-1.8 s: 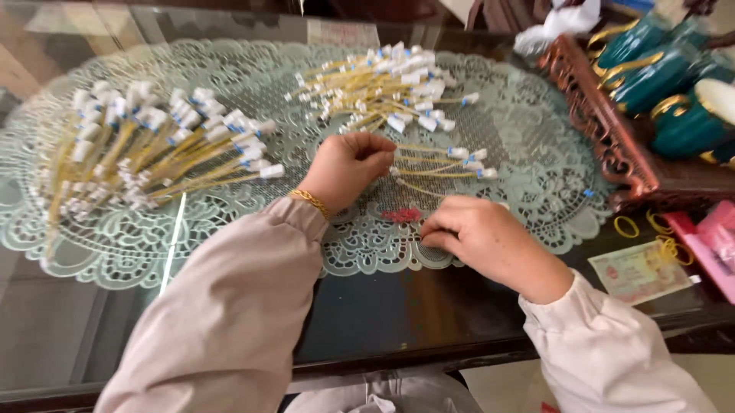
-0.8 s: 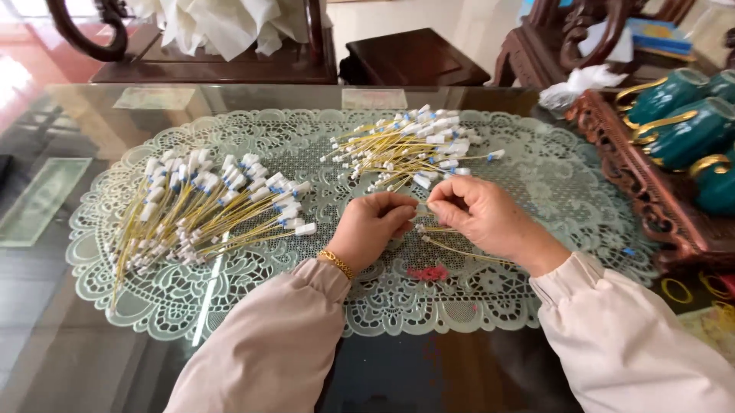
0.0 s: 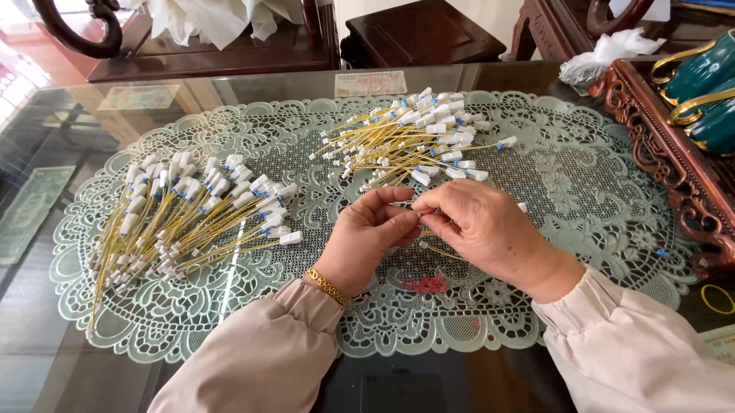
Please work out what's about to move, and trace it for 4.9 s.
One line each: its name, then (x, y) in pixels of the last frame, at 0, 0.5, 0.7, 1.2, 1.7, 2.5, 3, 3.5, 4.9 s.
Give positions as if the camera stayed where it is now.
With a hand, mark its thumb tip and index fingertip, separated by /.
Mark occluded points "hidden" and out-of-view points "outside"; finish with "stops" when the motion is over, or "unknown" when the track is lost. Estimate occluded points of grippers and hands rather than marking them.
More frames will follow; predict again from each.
yellow wire with white connectors: (469, 208) (464, 206) (464, 207) (463, 209) (465, 208) (468, 212) (467, 221) (433, 205) (461, 219)
left hand: (417, 216)/(412, 196) (413, 217)/(410, 195) (411, 216)/(408, 193) (411, 217)/(408, 193) (407, 214)/(406, 194) (412, 218)/(409, 191) (426, 224)/(426, 196) (391, 225)/(395, 199) (409, 214)/(403, 222)
right hand: (427, 213)/(419, 213) (424, 216)/(422, 213) (422, 215)/(420, 216) (425, 217)/(418, 214) (425, 216)/(420, 213) (434, 228)/(429, 228) (438, 222)/(427, 225) (445, 206)/(450, 203) (477, 302)/(474, 302)

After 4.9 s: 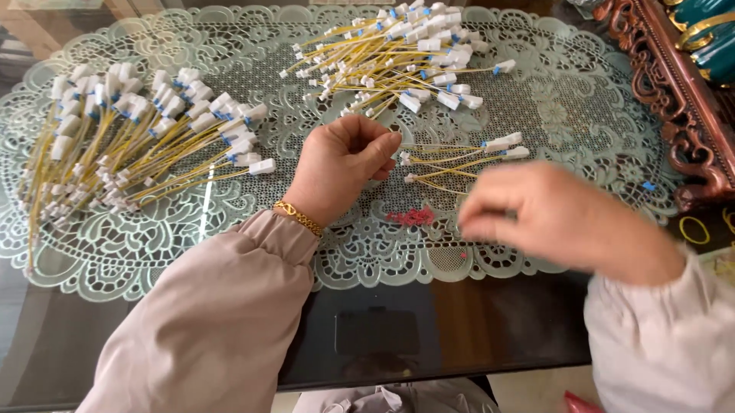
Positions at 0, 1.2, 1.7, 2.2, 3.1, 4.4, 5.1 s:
yellow wire with white connectors: (455, 146) (461, 134) (460, 136) (461, 133) (458, 137) (465, 137) (458, 161)
left hand: (397, 140)/(390, 150) (396, 136)/(397, 135) (393, 138)/(397, 139) (389, 132)/(396, 131) (383, 125)/(381, 124) (399, 136)/(400, 115) (393, 154)/(396, 132)
right hand: (466, 234)/(463, 235) (403, 111)/(398, 131) (403, 115)/(391, 124) (405, 124)/(400, 122) (399, 131)/(395, 131) (413, 142)/(404, 141) (461, 93)/(460, 87)

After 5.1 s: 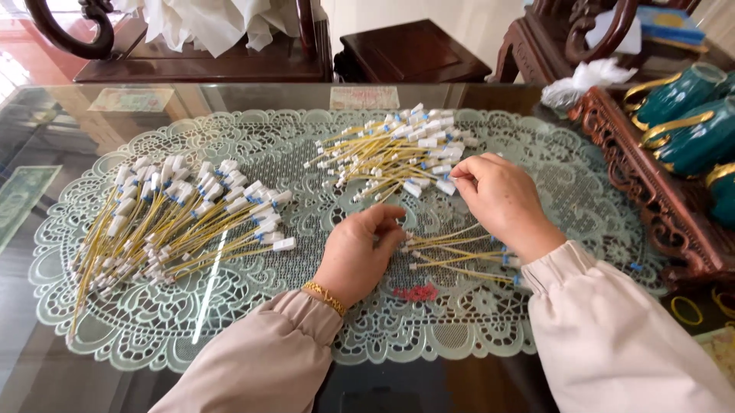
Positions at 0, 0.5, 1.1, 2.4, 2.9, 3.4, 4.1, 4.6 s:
yellow wire with white connectors: hidden (413, 172) (412, 175) (452, 220) (456, 222) (454, 224) (453, 220) (448, 213)
right hand: (458, 182)/(457, 178) (430, 163)/(430, 162) (429, 157)/(439, 161) (449, 309)/(452, 301) (451, 307)/(453, 306) (434, 319)/(442, 314) (426, 204)/(413, 226) (415, 211)/(409, 230)

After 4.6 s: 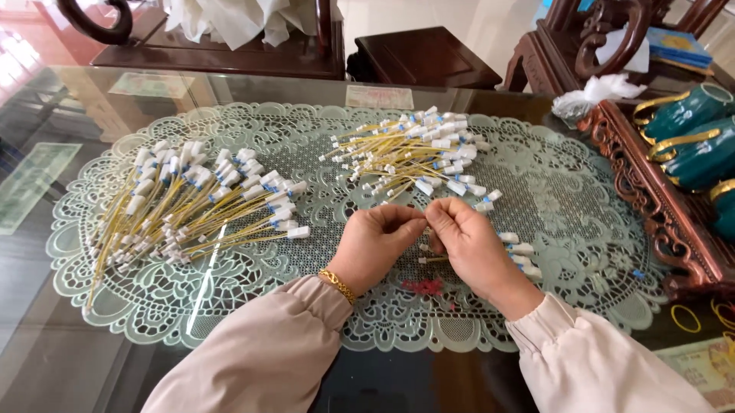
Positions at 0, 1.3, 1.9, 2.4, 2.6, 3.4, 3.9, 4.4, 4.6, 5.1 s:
left hand: (421, 226)/(424, 220) (422, 229)/(424, 226) (421, 231)/(423, 233) (419, 220)/(417, 209) (420, 223)/(417, 210) (421, 220)/(423, 225) (422, 223)/(424, 226) (426, 222)/(427, 224) (431, 222)/(428, 221) (406, 230)/(411, 220)
right hand: (431, 205)/(422, 224) (428, 223)/(425, 220) (428, 225)/(418, 222) (433, 216)/(427, 216) (432, 217)/(428, 217) (429, 225)/(428, 219) (429, 223)/(427, 221) (435, 222)/(428, 220) (446, 220)/(436, 218) (452, 169)/(452, 166)

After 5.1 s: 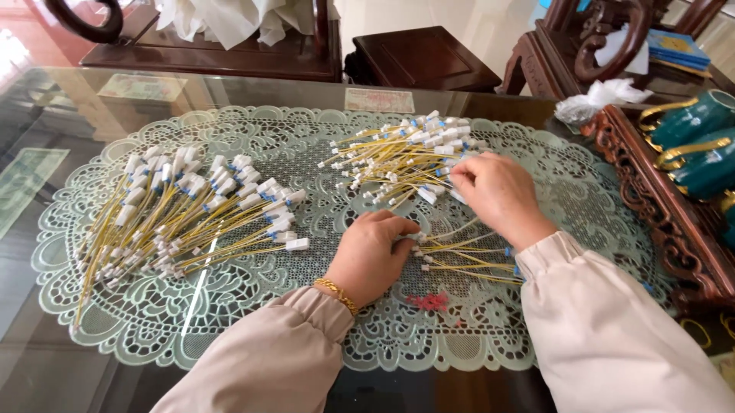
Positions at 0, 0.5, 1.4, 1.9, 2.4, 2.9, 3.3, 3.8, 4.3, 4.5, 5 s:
yellow wire with white connectors: hidden hidden hidden hidden (425, 201) (462, 227) (461, 233) (474, 233) (474, 234) (471, 227) (474, 227)
left hand: (410, 242)/(415, 231) (411, 242)/(415, 236) (410, 245)/(413, 238) (409, 245)/(413, 237) (396, 230)/(411, 213) (410, 221)/(415, 213) (413, 230)/(425, 221) (416, 236)/(425, 229) stops
right hand: (457, 179)/(457, 174) (420, 154)/(418, 154) (431, 166)/(433, 161) (447, 174)/(454, 173) (433, 213)/(454, 207) (476, 226)/(485, 230) (469, 254)/(472, 250) (459, 321)/(461, 319) (452, 302)/(456, 299) (454, 224)/(448, 233) (429, 223)/(430, 224)

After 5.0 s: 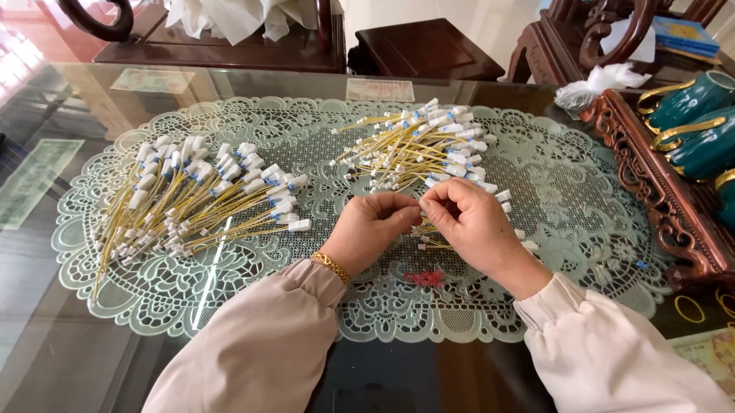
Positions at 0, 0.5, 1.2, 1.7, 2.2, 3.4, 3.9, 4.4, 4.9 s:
yellow wire with white connectors: (466, 205) (469, 207) (468, 205) (467, 206) (469, 208) (469, 209) (458, 214) (448, 215) (448, 215)
right hand: (423, 201)/(425, 203) (421, 207)/(415, 203) (423, 206)/(423, 203) (424, 208)/(423, 206) (422, 212)/(421, 208) (431, 215)/(424, 210) (440, 160)/(433, 156) (392, 143)/(387, 140) (401, 132)/(406, 122)

